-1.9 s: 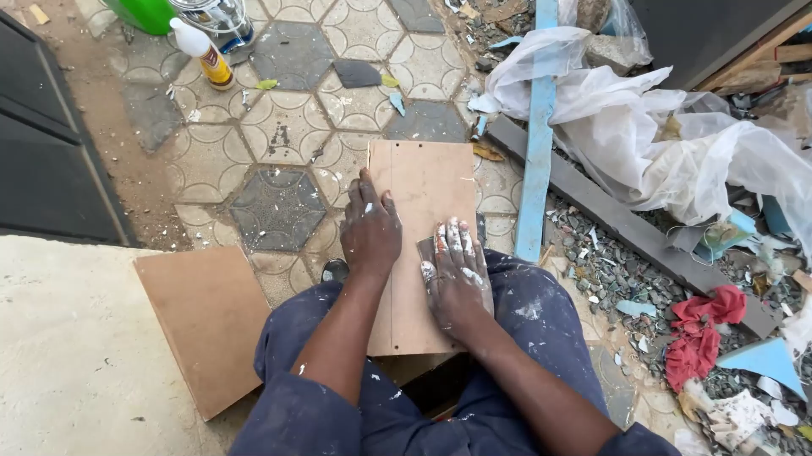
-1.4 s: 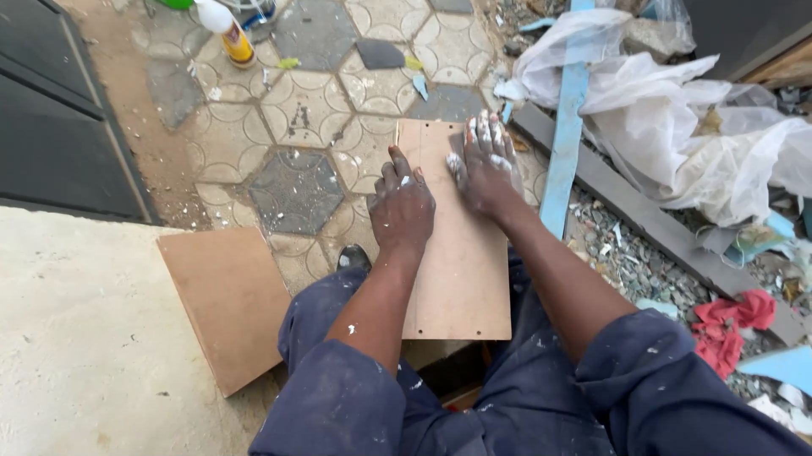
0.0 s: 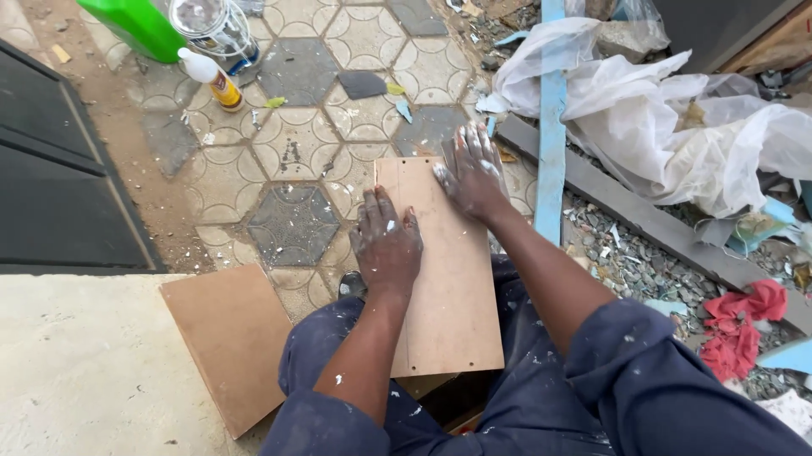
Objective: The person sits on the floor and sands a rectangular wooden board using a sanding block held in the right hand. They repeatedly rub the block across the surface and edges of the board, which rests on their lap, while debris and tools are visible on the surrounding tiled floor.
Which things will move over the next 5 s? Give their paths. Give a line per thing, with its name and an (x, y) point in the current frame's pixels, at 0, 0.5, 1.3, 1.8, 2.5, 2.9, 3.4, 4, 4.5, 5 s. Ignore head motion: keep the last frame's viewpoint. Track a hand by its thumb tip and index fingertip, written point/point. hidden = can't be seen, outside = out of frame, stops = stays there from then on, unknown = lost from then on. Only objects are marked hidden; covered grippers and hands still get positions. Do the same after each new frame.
rectangular wooden board box with screw holes: (435, 260) (437, 264) (437, 261) (438, 262) (440, 262) (439, 247) (448, 249) (413, 250) (370, 257) (382, 290)
folded dark sandpaper block: (459, 156) (463, 204) (473, 207) (460, 153) (458, 142) (464, 247) (521, 245) (511, 290) (492, 292) (485, 271)
left hand: (409, 211)/(378, 189) (423, 221)/(409, 196) (425, 214)/(409, 191) (417, 214)/(410, 193) (408, 219)/(409, 191) (403, 212)/(387, 185) (505, 337)/(475, 290) (468, 309)/(429, 267) (420, 305)/(381, 274) (449, 326)/(387, 290)
right hand: (431, 169)/(453, 138) (437, 212)/(460, 188) (450, 217)/(465, 204) (441, 176)/(446, 146) (440, 160)/(451, 133) (448, 278)/(459, 228) (515, 248)/(531, 228) (514, 290)/(518, 268) (492, 300)/(492, 282) (484, 275)/(483, 260)

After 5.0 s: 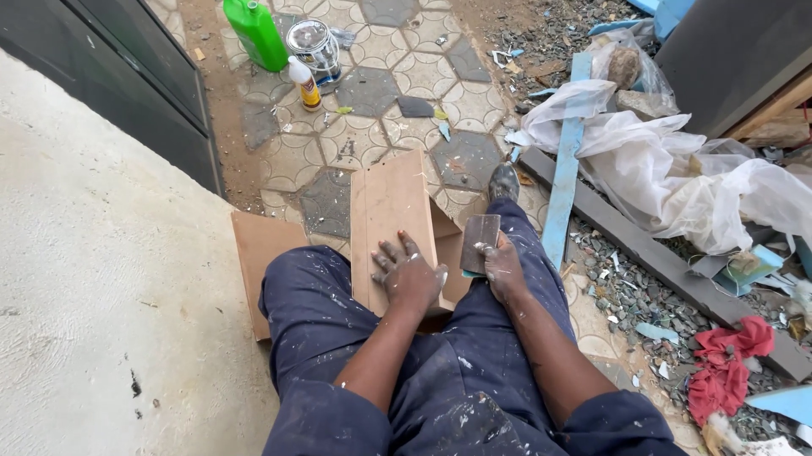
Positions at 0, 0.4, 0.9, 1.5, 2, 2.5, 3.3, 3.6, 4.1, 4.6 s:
folded dark sandpaper block: (480, 243) (470, 243) (453, 247) (434, 186) (432, 220) (438, 251) (449, 289) (473, 264) (480, 279) (445, 245)
left hand: (442, 267)/(400, 235) (444, 253)/(403, 228) (440, 247)/(406, 227) (406, 239)/(405, 231) (406, 237)/(403, 230) (405, 246)/(397, 233) (410, 250)/(396, 236) (456, 309)/(425, 264) (424, 258)/(410, 240) (396, 255)/(406, 246)
right hand: (478, 245)/(479, 235) (467, 250)/(465, 231) (454, 235)/(447, 230) (415, 183)/(425, 180) (412, 221)/(436, 196) (430, 239)/(430, 234) (446, 258)/(441, 269) (491, 234)/(466, 239) (493, 253)/(478, 246) (423, 243)/(461, 226)

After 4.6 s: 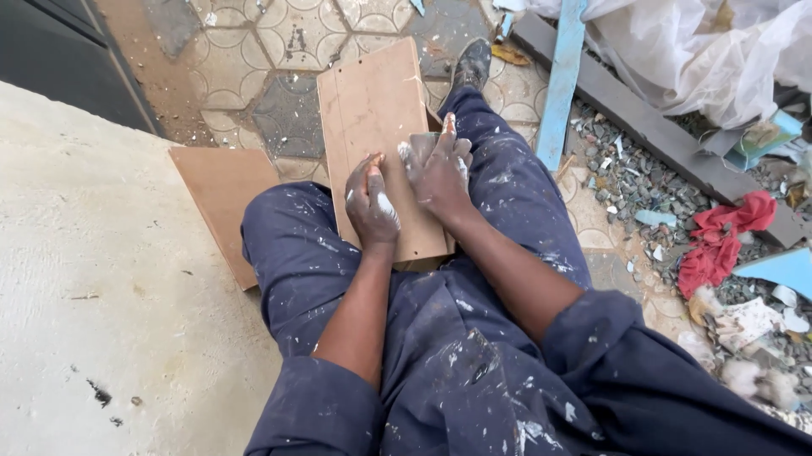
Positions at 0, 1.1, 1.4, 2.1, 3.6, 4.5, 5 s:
folded dark sandpaper block: (431, 151) (438, 181) (431, 157) (419, 199) (450, 233) (458, 235) (458, 243)
left hand: (374, 171)/(384, 158) (388, 158)/(389, 149) (382, 160)/(386, 150) (373, 167)/(380, 156) (380, 161)/(384, 154) (420, 186)/(401, 163) (415, 186)/(402, 161)
right hand: (404, 151)/(447, 125) (433, 140)/(421, 151) (406, 141)/(426, 114) (403, 201)/(433, 180) (442, 228)/(430, 201) (454, 226)/(446, 222) (456, 224)/(459, 251)

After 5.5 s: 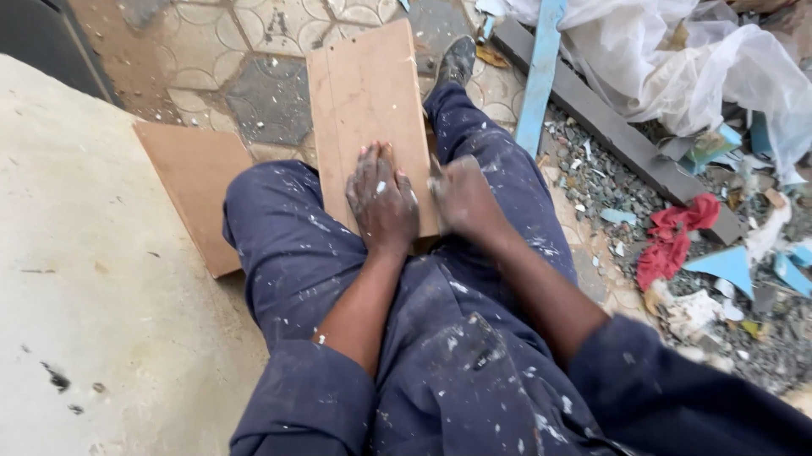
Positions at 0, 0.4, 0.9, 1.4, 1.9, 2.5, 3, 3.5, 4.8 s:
folded dark sandpaper block: (438, 184) (456, 181) (472, 216) (442, 201) (438, 211) (439, 208) (438, 210) (457, 196) (437, 139)
left hand: (400, 173)/(387, 145) (399, 172)/(388, 145) (401, 174)/(388, 147) (399, 170)/(386, 143) (397, 171)/(385, 143) (395, 172)/(385, 142) (394, 171)/(384, 143) (390, 168)/(386, 151) (384, 158)/(381, 144)
right hand: (437, 191)/(446, 206) (443, 153)/(440, 169) (448, 187)/(449, 205) (429, 199)/(441, 197) (428, 221)/(437, 224) (429, 206)/(433, 212) (434, 211)/(440, 217) (451, 222)/(457, 199) (434, 111)/(426, 112)

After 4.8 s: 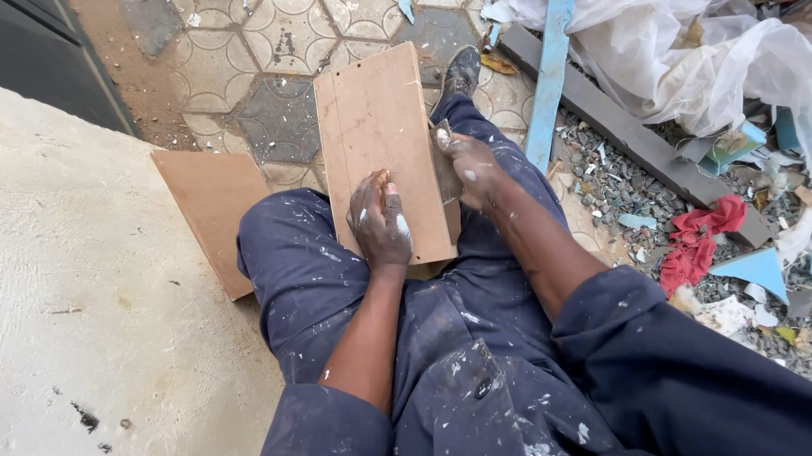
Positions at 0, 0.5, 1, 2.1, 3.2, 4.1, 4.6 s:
folded dark sandpaper block: (444, 165) (453, 203) (464, 204) (435, 156) (414, 153) (406, 149) (414, 181)
left hand: (392, 187)/(389, 173) (396, 185)/(393, 172) (399, 184)/(393, 173) (399, 178)/(392, 169) (358, 180)/(384, 180) (379, 164)/(364, 177) (379, 159)/(361, 174)
right hand: (440, 138)/(433, 139) (448, 171)/(444, 181) (460, 178)/(453, 187) (424, 144)/(424, 142) (392, 179)/(407, 147) (395, 176)/(403, 140) (394, 199)/(424, 155)

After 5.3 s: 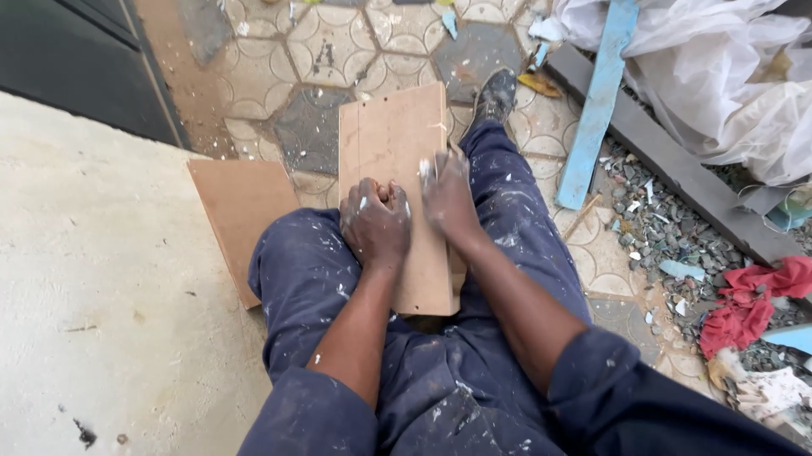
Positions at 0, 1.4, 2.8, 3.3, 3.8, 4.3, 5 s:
folded dark sandpaper block: (438, 175) (443, 159) (429, 102) (424, 142) (423, 180) (425, 167) (448, 156)
left hand: (393, 186)/(382, 200) (384, 177)/(379, 197) (377, 174)/(382, 191) (377, 174)/(383, 188) (374, 173)/(381, 193) (367, 177)/(382, 197) (379, 174)/(382, 196)
right hand: (430, 176)/(430, 168) (423, 168)/(433, 161) (406, 98)/(427, 53) (400, 159)/(405, 111) (404, 204)/(409, 155) (400, 185)/(402, 146) (432, 167)/(439, 168)

